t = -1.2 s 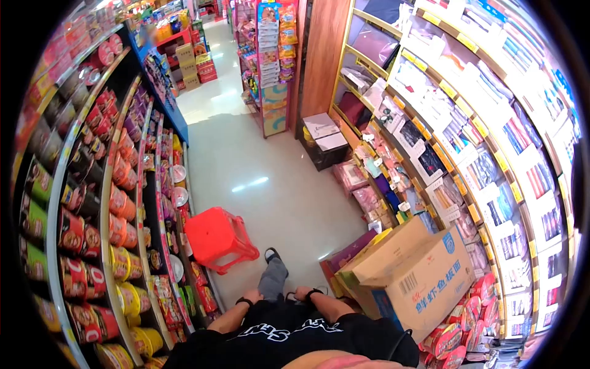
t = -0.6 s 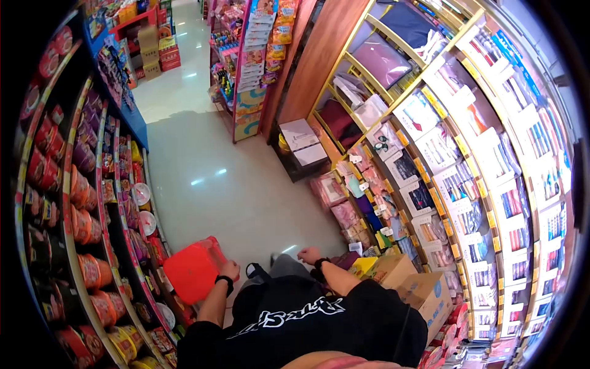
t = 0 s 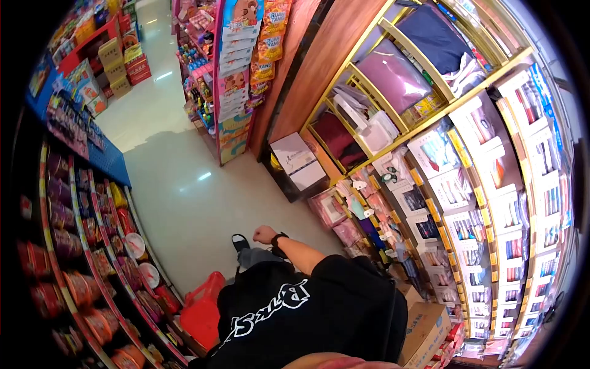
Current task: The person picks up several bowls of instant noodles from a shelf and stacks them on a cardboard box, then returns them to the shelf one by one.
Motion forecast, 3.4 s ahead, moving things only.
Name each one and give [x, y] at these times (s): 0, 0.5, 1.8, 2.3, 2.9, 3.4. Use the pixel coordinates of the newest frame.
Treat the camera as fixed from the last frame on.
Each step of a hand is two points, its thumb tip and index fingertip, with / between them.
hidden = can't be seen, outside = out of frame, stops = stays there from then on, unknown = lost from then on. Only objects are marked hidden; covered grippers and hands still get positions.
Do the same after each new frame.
left hand: [221, 306]/[219, 309] [188, 251]/[187, 255] [124, 151]/[126, 156] [103, 132]/[103, 135] [89, 138]/[87, 142] [73, 145]/[73, 151]
right hand: [253, 236]/[254, 236] [224, 198]/[225, 201] [155, 114]/[159, 116] [97, 110]/[98, 113] [85, 116]/[84, 121] [70, 129]/[67, 136]

